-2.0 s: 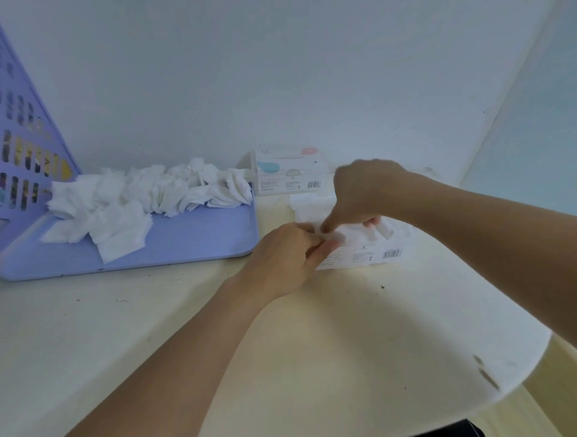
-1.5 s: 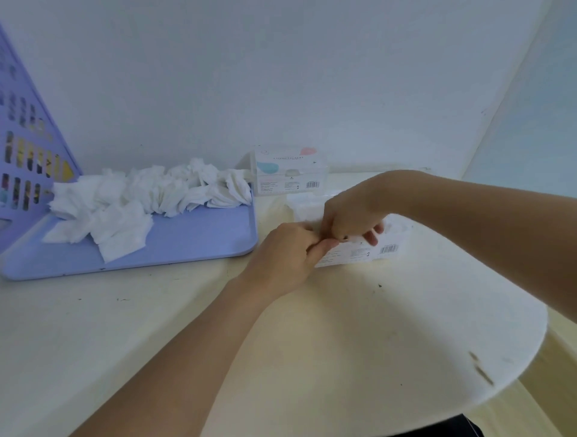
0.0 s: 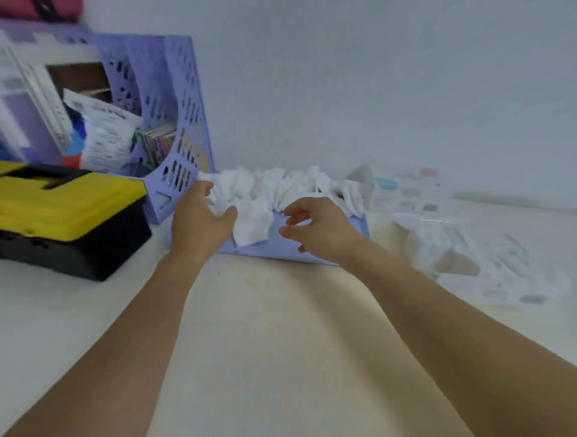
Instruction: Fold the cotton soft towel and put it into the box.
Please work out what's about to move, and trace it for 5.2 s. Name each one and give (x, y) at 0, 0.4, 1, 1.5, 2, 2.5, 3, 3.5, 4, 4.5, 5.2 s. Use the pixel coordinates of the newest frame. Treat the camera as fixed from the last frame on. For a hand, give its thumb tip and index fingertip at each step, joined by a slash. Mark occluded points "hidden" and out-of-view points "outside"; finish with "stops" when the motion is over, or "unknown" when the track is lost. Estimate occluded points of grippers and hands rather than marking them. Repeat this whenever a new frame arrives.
stack of white cotton pads: (248, 221) (241, 220) (299, 232) (310, 230) (319, 231) (287, 218) (286, 216) (314, 226) (288, 213) (291, 211) (306, 218)
left hand: (236, 208)/(212, 190) (221, 212)/(220, 202) (288, 235)/(279, 217) (283, 243)/(284, 214) (300, 211)/(295, 205) (285, 215)/(297, 211) (284, 212)/(294, 207) (297, 217)/(317, 220) (281, 211)/(293, 209) (286, 212)/(292, 209) (298, 216)/(309, 212)
right hand: (281, 232)/(288, 220) (240, 229)/(254, 203) (314, 244)/(310, 211) (333, 235)/(346, 211) (359, 190)/(362, 173) (318, 233)/(331, 217) (337, 202)/(336, 197) (317, 215)/(315, 208) (348, 224)/(356, 225) (368, 221)/(373, 227) (314, 218)/(318, 228)

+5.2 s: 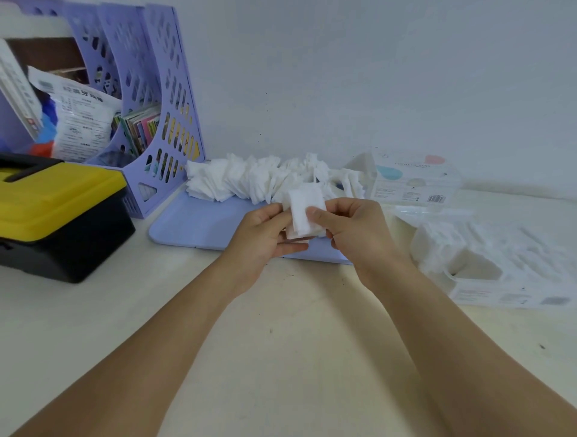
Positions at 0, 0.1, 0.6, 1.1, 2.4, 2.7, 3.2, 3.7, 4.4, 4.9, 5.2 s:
stack of white cotton pads: (305, 212) (306, 212) (309, 210) (288, 209) (310, 217) (314, 221) (272, 196) (270, 199) (312, 212) stops
left hand: (296, 210)/(308, 206) (294, 208)/(307, 205) (295, 208)/(310, 206) (286, 209)/(295, 202) (306, 224)/(315, 216) (306, 219)/(318, 215) (271, 193)/(279, 197) (258, 207)/(266, 206) (297, 217)/(300, 212) (307, 219)/(310, 215) (311, 222)/(315, 214)
right hand: (313, 212)/(318, 223) (315, 208)/(318, 221) (317, 206)/(319, 219) (342, 195)/(341, 201) (310, 208)/(314, 206) (315, 219)/(318, 212) (328, 212)/(322, 212) (325, 236)/(327, 224) (303, 202)/(317, 200) (310, 194)/(321, 219) (319, 189)/(319, 209)

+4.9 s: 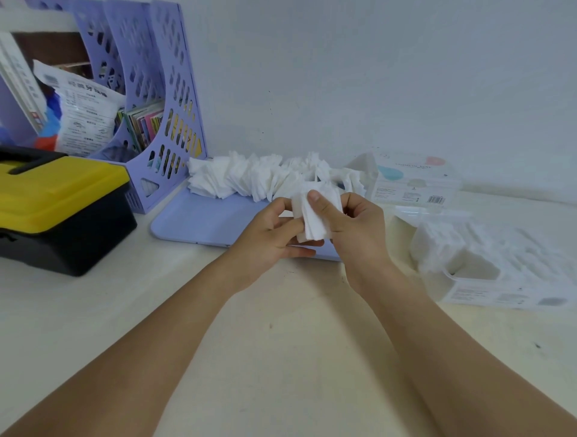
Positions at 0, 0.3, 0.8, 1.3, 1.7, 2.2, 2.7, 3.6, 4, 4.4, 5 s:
stack of white cotton pads: (316, 213) (317, 212) (316, 212) (308, 212) (296, 216) (245, 191) (272, 204) (299, 209) (298, 208) (293, 210) (294, 213)
left hand: (308, 217)/(311, 213) (313, 220)/(316, 212) (308, 218)/(313, 208) (312, 225)/(324, 214) (301, 205)/(312, 198) (239, 182)/(242, 179) (270, 194)/(272, 191) (282, 195)/(294, 201) (295, 224)/(294, 202) (286, 222)/(293, 207) (289, 222)/(293, 212)
right hand: (312, 192)/(323, 217) (321, 188)/(320, 207) (316, 190)/(321, 208) (316, 187)/(317, 194) (317, 183)/(294, 182) (281, 225)/(306, 234) (316, 186)/(312, 193) (308, 206)/(310, 221) (319, 197)/(326, 230) (329, 183)/(316, 194) (336, 175)/(335, 178)

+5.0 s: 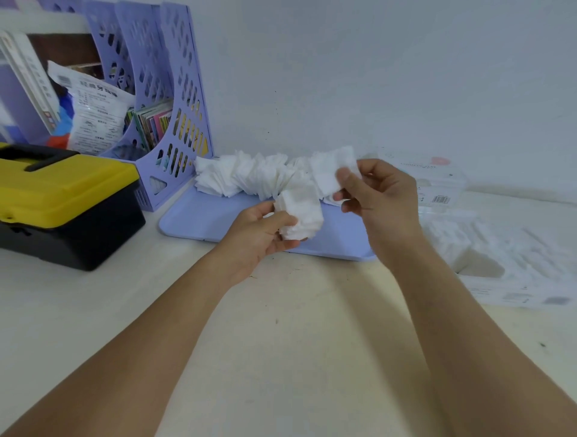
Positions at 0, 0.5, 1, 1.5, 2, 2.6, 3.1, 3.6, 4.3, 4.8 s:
clear plastic cotton pad box: (498, 266) (498, 266) (498, 266) (498, 266) (492, 279) (492, 282) (482, 270) (504, 263) stops
stack of white cotton pads: (299, 211) (310, 227) (318, 230) (505, 207) (482, 257) hidden hidden hidden hidden hidden
white square cotton pad: hidden hidden (277, 214) (277, 214) (277, 214) (277, 214) (277, 214) (282, 215) (371, 200) (425, 182)
left hand: (294, 220)/(298, 210) (307, 232)/(311, 212) (319, 225)/(324, 199) (500, 208)/(456, 153) (452, 262)/(455, 255) (509, 285)/(476, 287) (489, 278)/(477, 270) (264, 213)/(255, 204) (365, 211)/(379, 208) (419, 201)/(418, 180)
right hand: (342, 174)/(341, 176) (323, 219)/(324, 221) (324, 216)/(314, 217) (510, 206)/(514, 220) (480, 242)/(521, 254) (485, 271)/(502, 261) (462, 226)/(498, 213) (282, 214)/(301, 218) (373, 197)/(361, 190) (447, 186)/(455, 160)

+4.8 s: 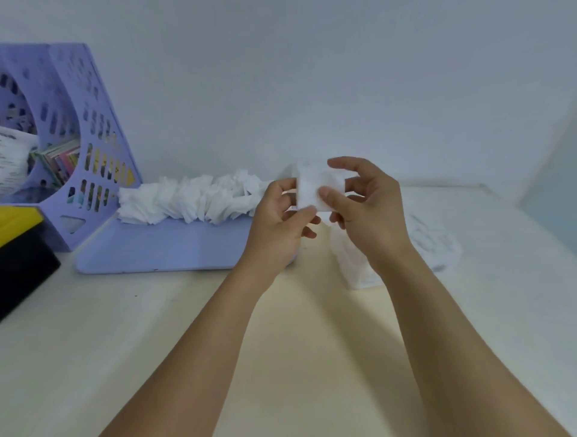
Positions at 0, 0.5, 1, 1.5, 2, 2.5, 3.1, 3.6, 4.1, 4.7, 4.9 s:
clear plastic cotton pad box: (410, 250) (392, 263) (397, 260) (396, 262) (395, 260) (396, 262) (397, 262) (393, 271) (399, 265) (389, 245) (372, 264)
white square cotton pad: (320, 187) (355, 234) (354, 243) hidden hidden hidden hidden (345, 260) hidden hidden hidden
left hand: (310, 206)/(306, 188) (370, 271)/(361, 259) (376, 278)/(376, 260) (367, 269)/(360, 255) (371, 274)/(363, 263) (368, 272)/(367, 263) (379, 270)/(358, 277) (357, 279)/(335, 254) (369, 287)/(337, 221) (367, 280)/(320, 210) (368, 264)/(329, 200)
right hand: (327, 190)/(329, 168) (372, 229)/(356, 229) (368, 245)/(355, 238) (361, 255)/(354, 235) (365, 262)/(358, 236) (359, 251)/(354, 255) (371, 256)/(366, 266) (363, 267)/(330, 258) (367, 286)/(340, 266) (332, 292)/(327, 233) (333, 245)/(334, 207)

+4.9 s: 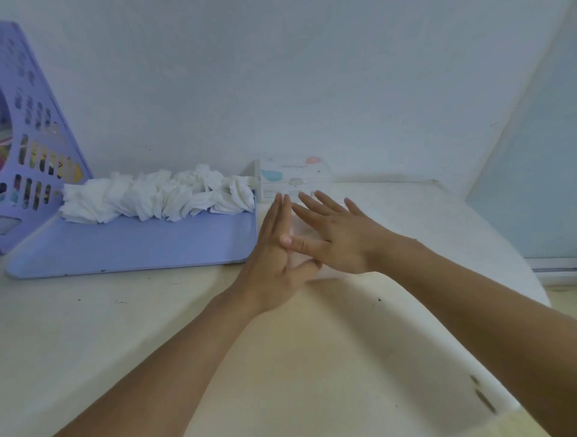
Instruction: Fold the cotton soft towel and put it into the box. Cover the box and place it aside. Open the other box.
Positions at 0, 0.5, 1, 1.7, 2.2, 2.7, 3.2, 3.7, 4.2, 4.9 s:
clear plastic cotton pad box: (329, 257) (334, 247) (332, 243) (328, 256) (365, 216) (374, 179) stops
clear plastic cotton pad box: (293, 178) (293, 178) (293, 178) (293, 178) (293, 178) (293, 178) (298, 210) (339, 257) (326, 251) (330, 264)
small bunch of white cotton pads: hidden hidden hidden hidden hidden hidden (232, 194) (232, 194) (232, 194) (241, 185)
left hand: (323, 257)/(286, 195) (315, 233)/(309, 209) (294, 192)/(276, 181) (319, 260)/(313, 223) (322, 232)/(319, 202) (275, 191)/(279, 183) (267, 215)/(245, 181) (314, 287)/(298, 245) (300, 250)/(282, 217) (206, 208)/(201, 202)
right hand: (287, 238)/(291, 202) (335, 221)/(360, 202) (371, 181)/(364, 191) (389, 236)/(355, 235) (377, 224)/(381, 200) (303, 193)/(303, 155) (312, 211)/(318, 202) (352, 147)/(354, 139) (302, 220)/(320, 246) (252, 174)/(255, 179)

